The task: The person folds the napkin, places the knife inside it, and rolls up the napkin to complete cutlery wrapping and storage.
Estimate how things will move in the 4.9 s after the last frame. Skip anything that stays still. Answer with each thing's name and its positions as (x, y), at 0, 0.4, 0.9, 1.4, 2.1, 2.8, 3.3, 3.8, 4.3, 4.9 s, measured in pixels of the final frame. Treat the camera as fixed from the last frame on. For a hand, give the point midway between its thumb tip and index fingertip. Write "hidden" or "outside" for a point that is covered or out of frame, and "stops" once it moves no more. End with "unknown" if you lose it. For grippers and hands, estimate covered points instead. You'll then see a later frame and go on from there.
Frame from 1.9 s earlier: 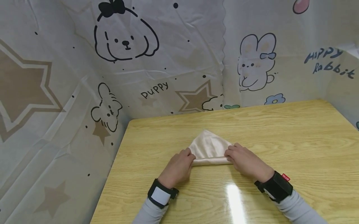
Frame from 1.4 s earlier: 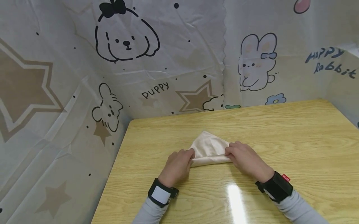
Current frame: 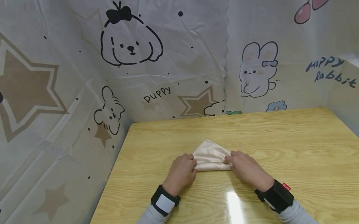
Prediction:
left hand: (189, 167) (191, 166) (193, 164) (192, 164) (191, 162) (192, 162) (193, 162) (192, 164) (192, 161) (194, 156)

